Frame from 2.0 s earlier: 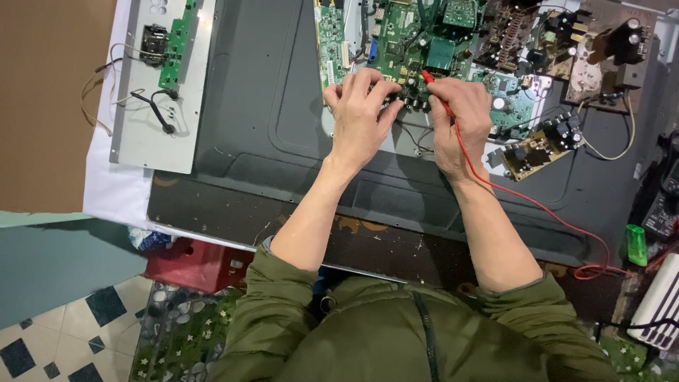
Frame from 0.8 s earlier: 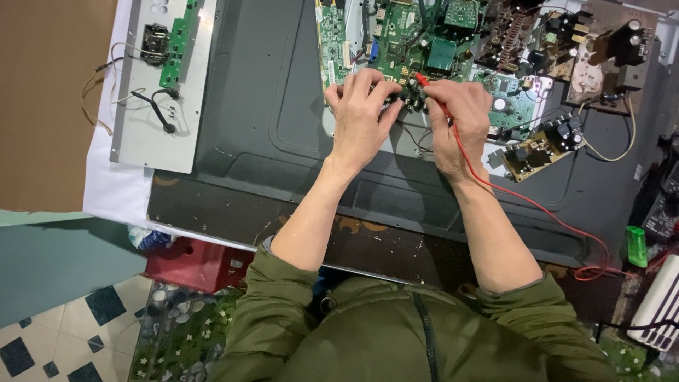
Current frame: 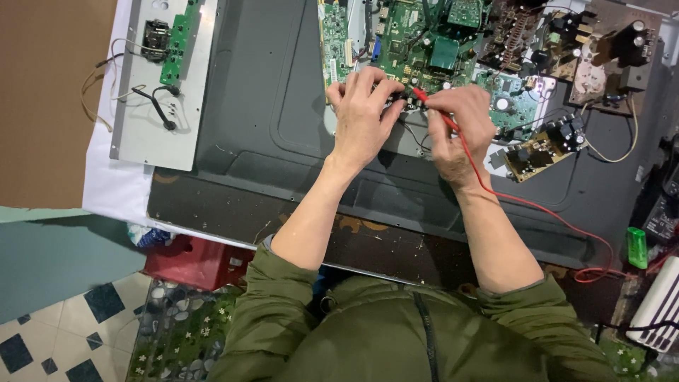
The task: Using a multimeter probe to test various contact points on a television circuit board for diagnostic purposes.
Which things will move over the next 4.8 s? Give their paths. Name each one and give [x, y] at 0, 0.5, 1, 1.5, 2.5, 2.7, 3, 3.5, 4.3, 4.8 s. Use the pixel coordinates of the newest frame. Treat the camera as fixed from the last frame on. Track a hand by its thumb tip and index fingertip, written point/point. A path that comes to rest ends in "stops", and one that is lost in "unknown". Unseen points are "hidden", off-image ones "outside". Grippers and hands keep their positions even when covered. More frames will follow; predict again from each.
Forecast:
red multimeter probe with lead: [421, 95] [415, 92] [410, 88] [410, 90] [408, 91] [407, 93] [408, 91] [413, 103] [408, 91] [415, 89]
left hand: [401, 98]/[401, 90] [401, 98]/[400, 90] [400, 94]/[399, 90] [401, 95]/[399, 91] [400, 96]/[396, 90] [400, 96]/[396, 90] [400, 99]/[396, 89] [406, 113]/[404, 102] [397, 100]/[395, 89] [398, 101]/[396, 89]
right hand: [433, 107]/[428, 108] [418, 107]/[417, 103] [410, 109]/[411, 99] [408, 110]/[409, 102] [406, 113]/[408, 103] [407, 114]/[406, 104] [406, 109]/[406, 101] [413, 119]/[413, 112] [406, 109]/[407, 101] [417, 106]/[415, 99]

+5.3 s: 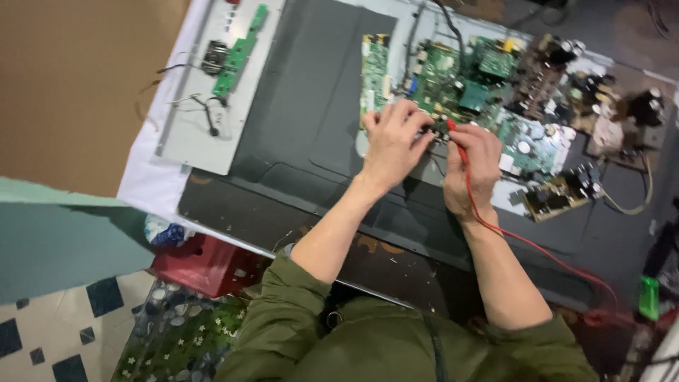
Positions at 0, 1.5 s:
right hand: [453, 140]/[452, 133] [439, 141]/[438, 135]

